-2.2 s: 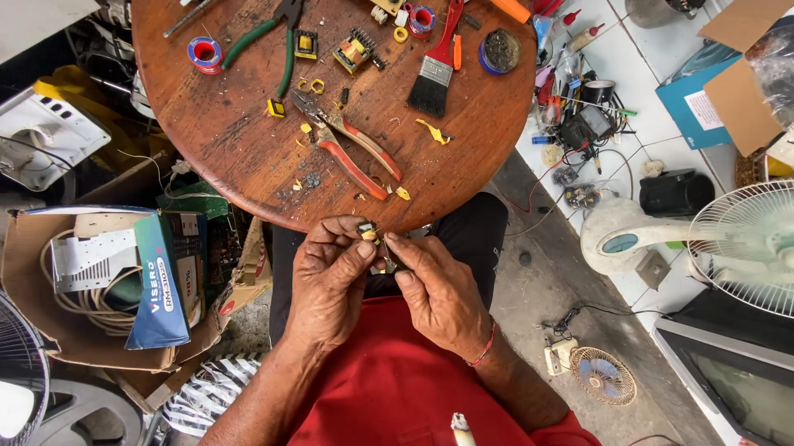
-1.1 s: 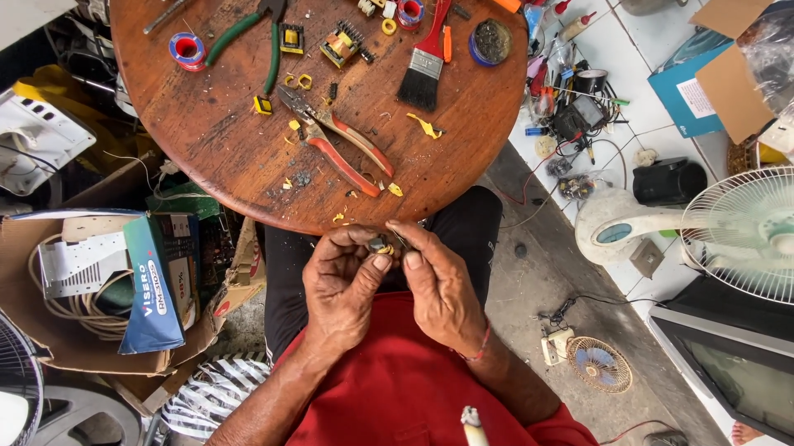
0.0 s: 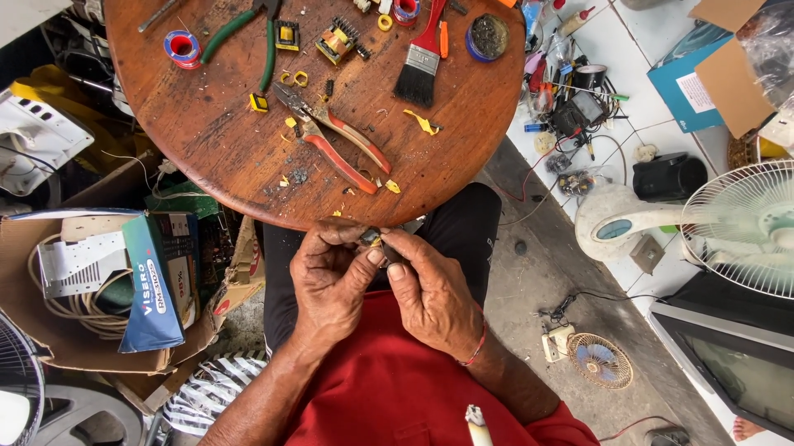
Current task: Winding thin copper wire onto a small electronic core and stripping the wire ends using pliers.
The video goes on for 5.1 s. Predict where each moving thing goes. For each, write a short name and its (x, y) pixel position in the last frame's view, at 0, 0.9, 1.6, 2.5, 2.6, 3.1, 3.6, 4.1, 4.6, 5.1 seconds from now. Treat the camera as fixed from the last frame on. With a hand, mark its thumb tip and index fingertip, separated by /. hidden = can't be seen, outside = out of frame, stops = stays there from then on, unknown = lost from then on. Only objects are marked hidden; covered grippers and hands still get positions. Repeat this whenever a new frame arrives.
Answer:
small black and yellow transformer core: (372, 238) (374, 235) (339, 219) (354, 217) (354, 219) (363, 228) (357, 234) (363, 240) (357, 239) (354, 237)
yellow utility knife: (392, 253) (395, 252) (401, 144) (377, 111) stops
left hand: (378, 250)/(360, 235) (378, 247)/(365, 222) (343, 233)/(330, 208) (363, 229)/(346, 210) (360, 228)/(344, 211) (358, 238)/(360, 224) (347, 240)/(363, 217) (372, 250)/(368, 231) (341, 254)/(370, 225) (332, 227)/(366, 217)
right hand: (395, 262)/(380, 228) (395, 264)/(386, 230) (405, 165)/(400, 132) (371, 215)/(360, 203) (372, 215)/(362, 214) (375, 221)/(370, 231) (385, 241)/(377, 242) (397, 250)/(393, 254) (421, 247)/(421, 248) (430, 230)/(431, 230)

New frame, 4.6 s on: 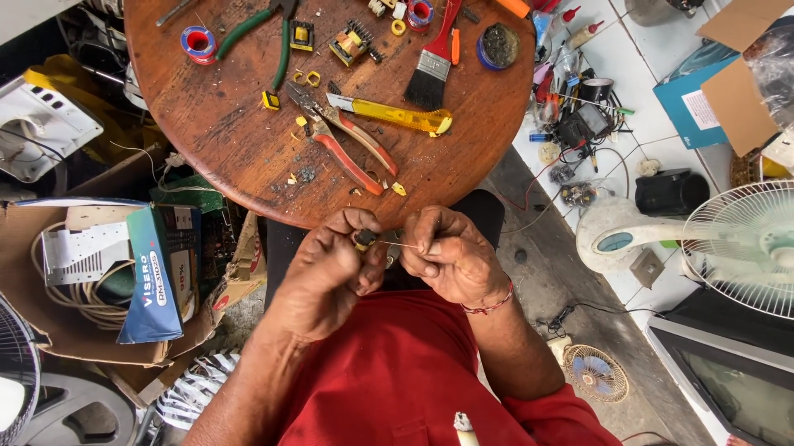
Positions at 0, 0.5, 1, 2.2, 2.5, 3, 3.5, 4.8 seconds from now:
small black and yellow transformer core: (363, 239) (360, 237) (362, 252) (352, 218) (345, 222) (345, 211) (341, 215) (388, 252)
thin copper wire: (397, 244) (386, 233) (399, 235) (411, 216) (412, 212) (417, 210) (421, 216) hidden
left hand: (348, 252)/(377, 225) (340, 226)/(373, 217) (349, 242)/(372, 237) (359, 219)/(359, 210) (325, 210)/(361, 208) (341, 213)/(355, 201) (353, 228)/(360, 201) (381, 240)/(392, 264)
right hand: (426, 250)/(426, 250) (436, 233)/(437, 233) (457, 226)/(458, 224) (516, 217)/(519, 207) (533, 209)/(535, 202) (541, 215)/(544, 206) (550, 224)/(552, 215) (377, 272)/(366, 216)

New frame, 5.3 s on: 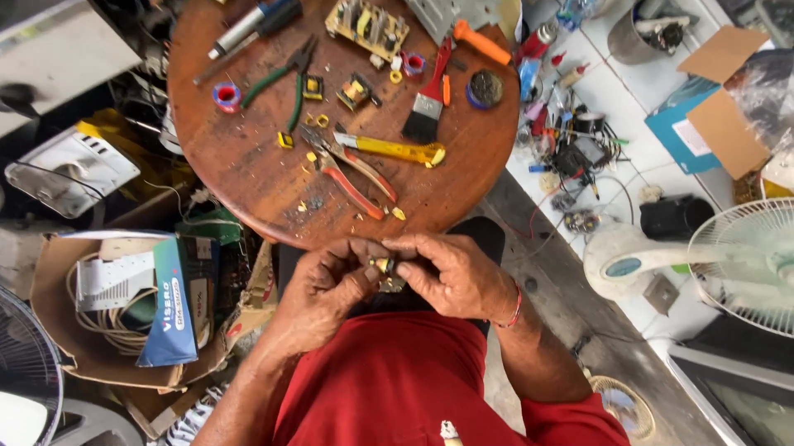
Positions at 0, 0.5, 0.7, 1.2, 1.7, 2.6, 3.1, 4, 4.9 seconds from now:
small black and yellow transformer core: (383, 265) (365, 236) (393, 288) (391, 266) (388, 242) (399, 280) (383, 225) (358, 139) (380, 159)
thin copper wire: hidden (380, 259) (408, 255) hidden hidden (418, 250) (407, 230) (391, 198) hidden
left hand: (384, 268)/(389, 260) (355, 247)/(359, 240) (384, 297)/(384, 290) (361, 261)/(355, 263) (379, 240)/(381, 244) (389, 279)/(396, 286) (382, 244)/(378, 237) (346, 156)/(348, 139) (361, 177)/(358, 162)
right hand: (398, 266)/(385, 246) (395, 279)/(396, 279) (427, 223)/(420, 223) (475, 276)/(468, 282) (585, 232)/(597, 204) (433, 215)/(430, 213) (432, 245)/(426, 258) (413, 239)/(403, 250) (386, 199)/(373, 192)

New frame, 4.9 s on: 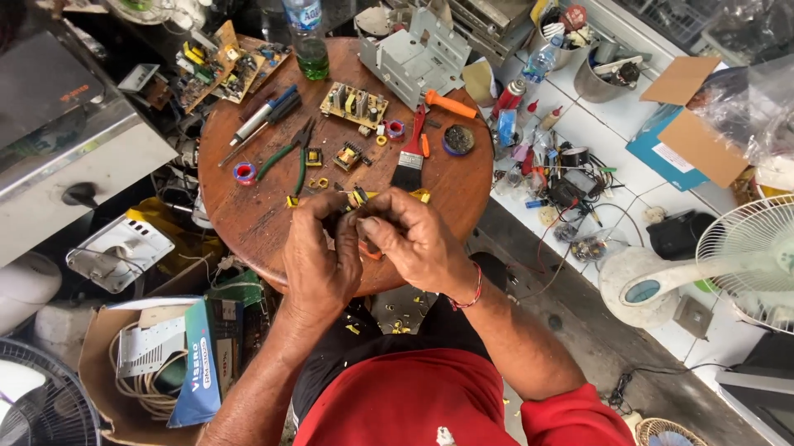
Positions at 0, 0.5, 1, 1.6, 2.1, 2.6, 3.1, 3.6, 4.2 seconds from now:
small black and yellow transformer core: (357, 198) (371, 235) (379, 248) (370, 237) (367, 241) (353, 216) (362, 213) (345, 201) hidden
left hand: (345, 215)/(340, 203) (354, 236)/(368, 224) (362, 245)/(377, 241) (352, 235)/(374, 236) (355, 241)/(363, 238) (339, 223)/(341, 213) (344, 216)/(353, 213) (342, 213)/(337, 203) (364, 234)/(362, 227)
right hand: (365, 229)/(355, 225) (369, 187)/(356, 200) (387, 185)/(380, 196) (404, 185)/(397, 192) (382, 239)/(342, 204) (361, 251)/(357, 257) (368, 266)/(376, 280) (371, 297)/(362, 307) (454, 195)/(453, 204)

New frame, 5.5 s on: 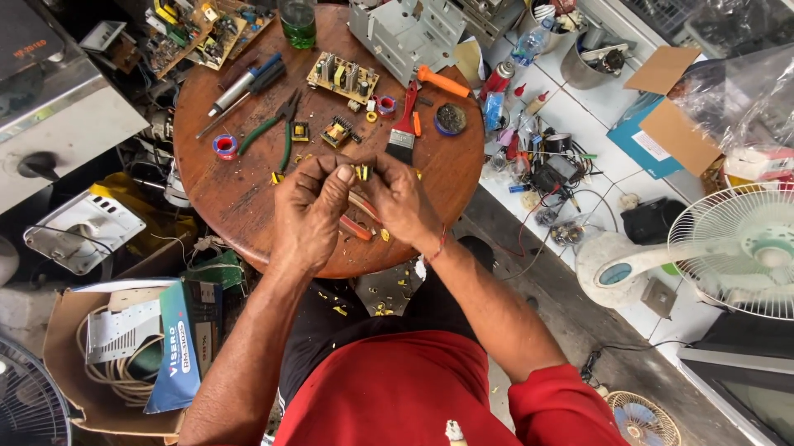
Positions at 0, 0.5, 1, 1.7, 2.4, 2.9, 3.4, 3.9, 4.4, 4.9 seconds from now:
small black and yellow transformer core: (362, 173) (360, 144) (358, 143) (359, 147) (357, 176) (361, 180) (364, 187) (360, 182) (334, 154) (365, 192)
left hand: (349, 166)/(360, 165) (345, 137)/(355, 148) (346, 137)/(352, 146) (347, 140)/(351, 157) (345, 169)/(347, 180) (349, 173)/(353, 184) (356, 181)/(356, 190) (345, 168)/(351, 180) (318, 148)/(324, 161) (364, 194)/(360, 189)
right hand: (360, 170)/(346, 175) (367, 183)/(361, 182) (375, 229)/(376, 233) (354, 170)/(345, 125) (367, 165)/(365, 173) (410, 153)/(401, 161) (420, 124)/(410, 128) (412, 148)/(410, 151) (387, 261)/(374, 259) (508, 100)/(492, 100)

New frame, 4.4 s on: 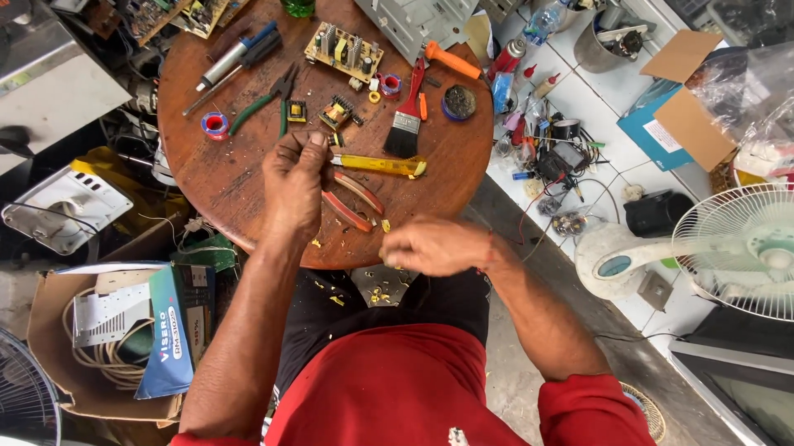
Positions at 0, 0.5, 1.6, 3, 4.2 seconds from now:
small black and yellow transformer core: (333, 140) (365, 182) (364, 170) (359, 165) (371, 193)
left hand: (316, 133)/(321, 147) (364, 184)/(360, 178) (351, 159)/(354, 172) (343, 158)/(349, 166) (360, 179)/(364, 190)
right hand: (386, 256)/(373, 252) (531, 89)/(512, 89) (392, 157)/(381, 154) (384, 215)/(377, 196) (427, 136)/(424, 136)

